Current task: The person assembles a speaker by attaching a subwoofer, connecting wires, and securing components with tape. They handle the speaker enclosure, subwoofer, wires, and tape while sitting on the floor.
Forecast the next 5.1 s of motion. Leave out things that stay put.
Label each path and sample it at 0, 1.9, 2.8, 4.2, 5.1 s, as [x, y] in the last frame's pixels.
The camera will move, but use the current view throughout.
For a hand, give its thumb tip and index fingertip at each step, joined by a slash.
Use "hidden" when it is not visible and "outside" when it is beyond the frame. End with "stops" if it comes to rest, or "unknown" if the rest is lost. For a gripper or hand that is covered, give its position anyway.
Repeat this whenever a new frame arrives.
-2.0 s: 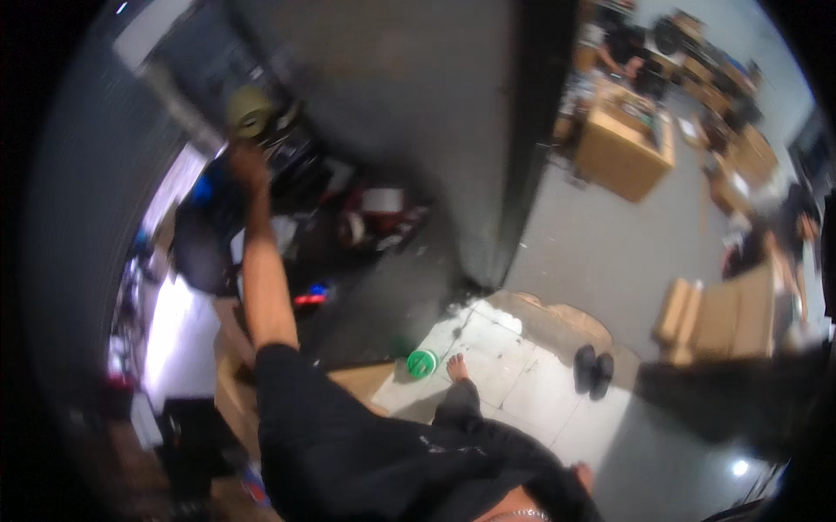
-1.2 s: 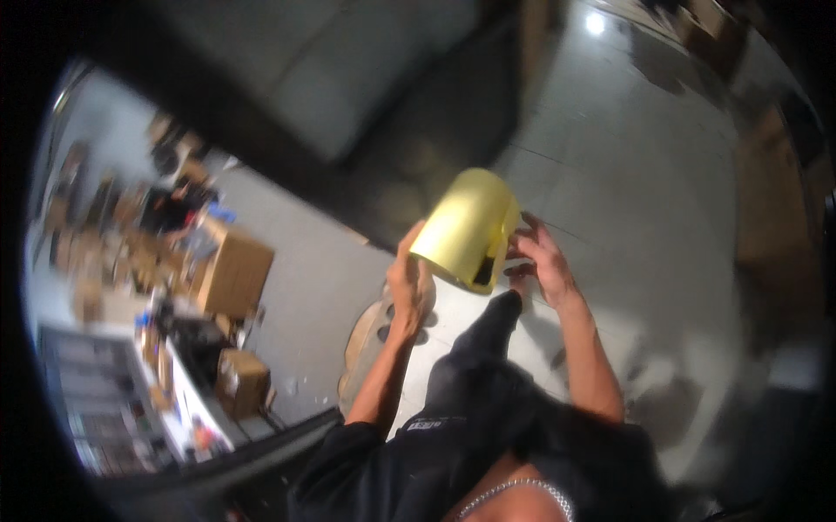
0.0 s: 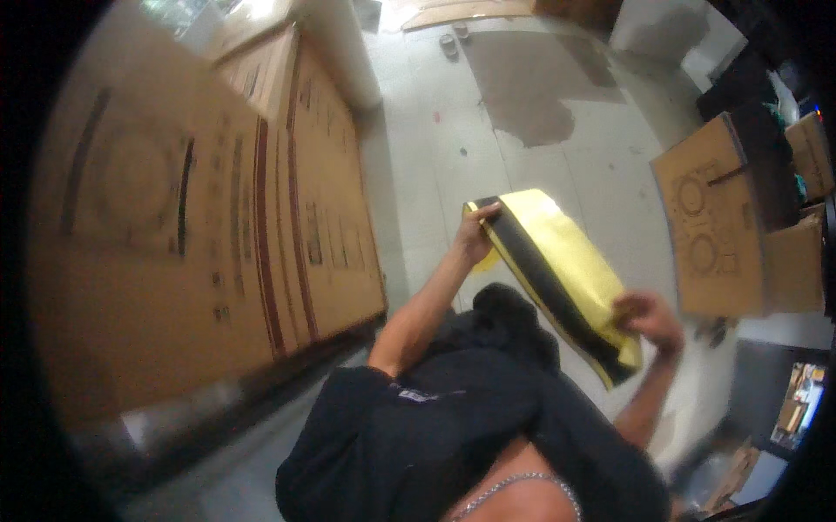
yellow tape backing sheet: [555, 281] [563, 117] [554, 73] [475, 130] [461, 127]
black foam tape strip: hidden hidden hidden [511, 23] outside
left hand: [497, 203]/[506, 206] [530, 47]/[523, 39] [554, 27]/[556, 30] [514, 23]/[515, 22] outside
right hand: [619, 329]/[610, 305] [552, 51]/[552, 50] [567, 41]/[566, 44] [492, 110]/[494, 118] [445, 94]/[446, 100]

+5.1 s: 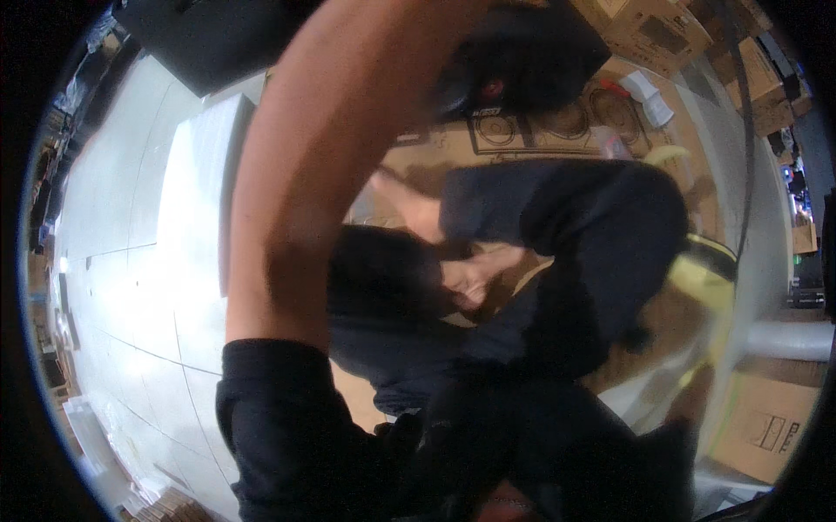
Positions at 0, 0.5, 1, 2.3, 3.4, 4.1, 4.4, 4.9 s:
yellow tape backing sheet: [703, 281] [627, 213] [599, 159] stops
black foam tape strip: [747, 144] [715, 83] [665, 86] hidden [594, 177] [562, 176] [543, 146] [561, 149]
round subwoofer driver with silver magnet: [447, 94] [447, 94] hidden [455, 127] [447, 129] [455, 133] [480, 139] [481, 153]
right hand: [665, 318]/[668, 314] [704, 286]/[710, 288] [646, 114]/[637, 115] [616, 166]/[614, 168] [593, 178]/[591, 173] [554, 177]/[551, 170] [533, 150]/[530, 139] [546, 147]/[548, 144]

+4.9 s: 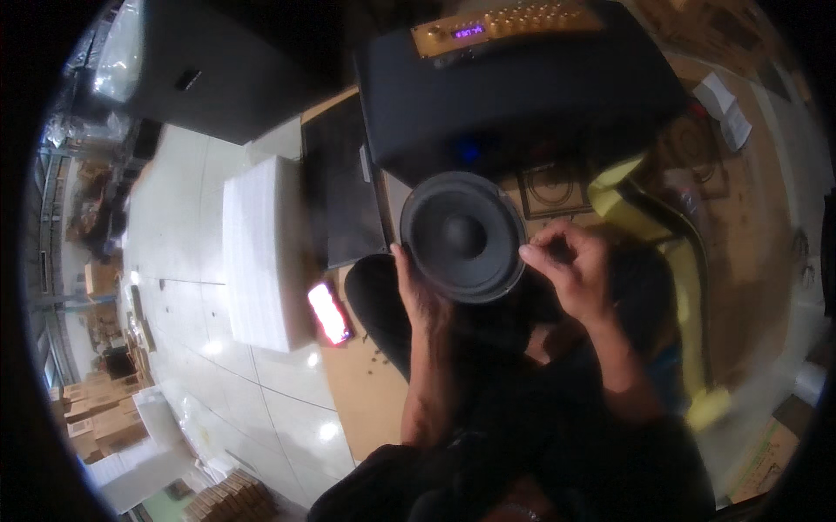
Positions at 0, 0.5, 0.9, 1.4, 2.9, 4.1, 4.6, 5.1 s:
black foam tape strip: [549, 248] hidden hidden hidden [477, 210] [464, 150] [451, 158] [443, 161]
round subwoofer driver with silver magnet: [461, 238] [472, 198] [484, 146] [440, 170] [428, 94] stops
left hand: [393, 248]/[419, 225] [481, 274]/[423, 216] [506, 217]/[418, 173] [484, 197]/[354, 157] [466, 186]/[456, 171] [408, 163]/[408, 160] [380, 157]/[381, 161] [380, 142]/[384, 135]
right hand: [525, 249]/[531, 241] [551, 196]/[567, 196] [562, 136]/[576, 129] [544, 122]/[538, 111] [489, 188]/[490, 206] [492, 149]/[512, 173] [470, 152]/[486, 176] [470, 165]/[491, 188]

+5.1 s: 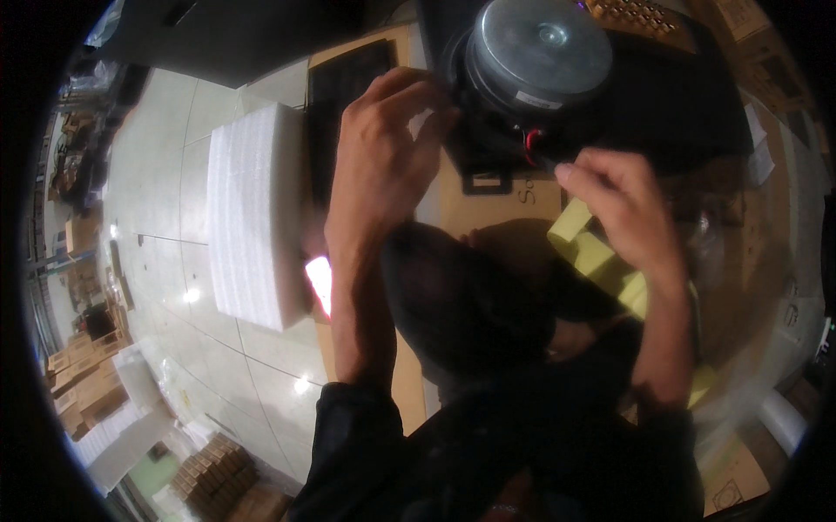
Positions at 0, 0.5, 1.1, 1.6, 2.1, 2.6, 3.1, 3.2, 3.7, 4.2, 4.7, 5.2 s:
black foam tape strip: [529, 158] [514, 147] [512, 149] [509, 148] [518, 150] [515, 149] [516, 150] [518, 152] [524, 156] [538, 159] stops
left hand: [445, 113]/[449, 105] [447, 114]/[453, 104] [452, 116]/[457, 104] [451, 109]/[456, 89] [433, 92]/[420, 76] [454, 142]/[468, 122] [463, 146]/[479, 133] [471, 149]/[482, 136] [486, 158]/[497, 141] [492, 163]/[505, 151] [503, 165]/[513, 155] [537, 190]/[537, 177]
right hand: [562, 172]/[576, 203] [561, 161]/[575, 190] [564, 160]/[573, 191] [563, 163]/[575, 192] [565, 157]/[577, 187] [563, 155]/[578, 186] [563, 155]/[574, 185] [560, 160]/[576, 188] [559, 160]/[575, 184] [561, 158]/[576, 178] [563, 152]/[578, 170] [563, 146]/[577, 148]

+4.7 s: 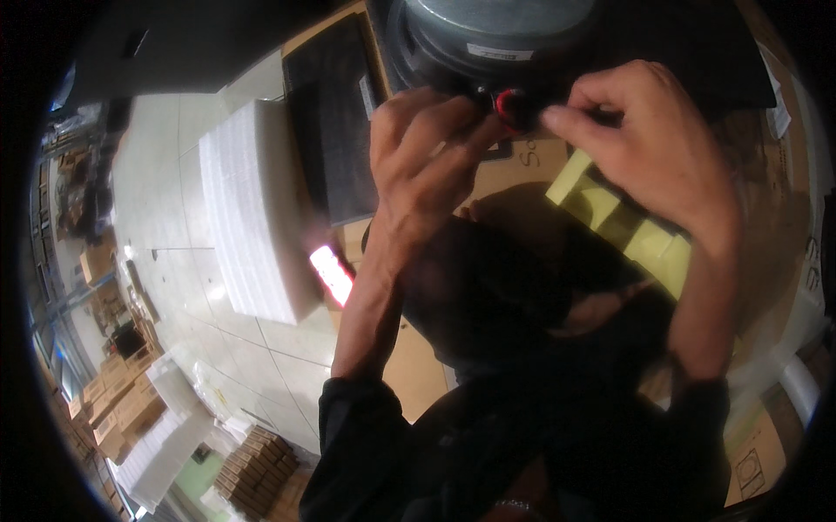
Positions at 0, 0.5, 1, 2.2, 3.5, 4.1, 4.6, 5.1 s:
black foam tape strip: [529, 120] [522, 121] [581, 104] [590, 50] [577, 40] [660, 105] [668, 101] [667, 91]
round subwoofer driver with silver magnet: [496, 26] [496, 26] [473, 29] [460, 19] outside [626, 27] [598, 11] [591, 13]
left hand: [489, 133]/[496, 121] [530, 159]/[525, 146] [509, 144]/[538, 118] [562, 114]/[581, 93] [537, 53]/outside [637, 52]/outside [685, 142]/[664, 148] [665, 96]/[664, 121]
right hand: [555, 112]/[577, 130] [555, 105]/[574, 105] [616, 95]/[624, 89] [637, 42]/[631, 34] [611, 42]/[607, 22] [685, 104]/[679, 89] [686, 89]/[688, 75] [682, 77]/[679, 61]

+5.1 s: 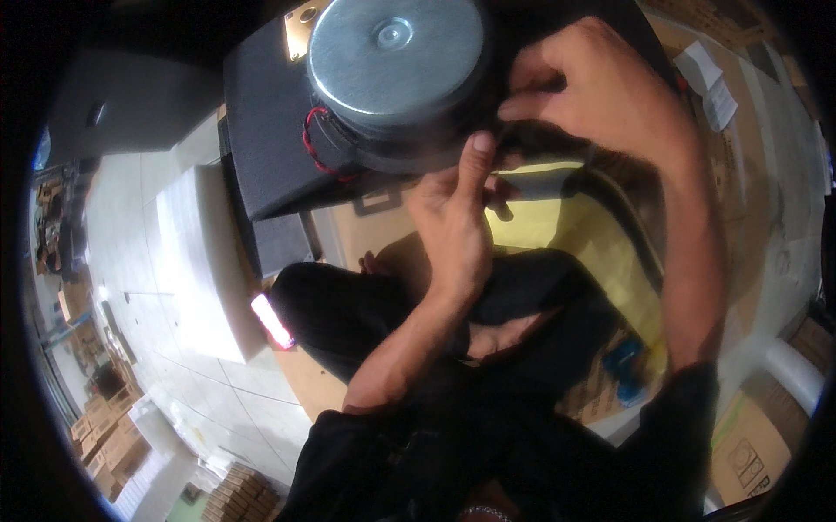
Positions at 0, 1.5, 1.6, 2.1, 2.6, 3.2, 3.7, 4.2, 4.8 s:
black foam tape strip: [499, 125] [501, 88] [503, 86] [499, 51] [488, 51] [484, 23] [461, 11] [451, 22] [448, 5]
round subwoofer driver with silver magnet: [398, 72] [392, 74] [393, 73] [391, 76] [381, 82] [379, 75] [373, 86] [372, 92] [372, 79]
left hand: [480, 136]/[508, 156] [494, 114]/[502, 129] [497, 108]/[507, 127] [501, 104]/[508, 123] [506, 105]/[500, 122] [527, 156]/[523, 96] [501, 164]/[519, 89] [502, 162]/[516, 100] [538, 113]/[539, 54]
right hand: [519, 103]/[519, 84] [536, 61]/[543, 54] [537, 62]/[547, 54] [538, 20]/[517, 14] [524, 3]/[510, 10] outside/[535, 7] outside/[485, 1] [494, 4]/[470, 9] [480, 3]/[453, 1]

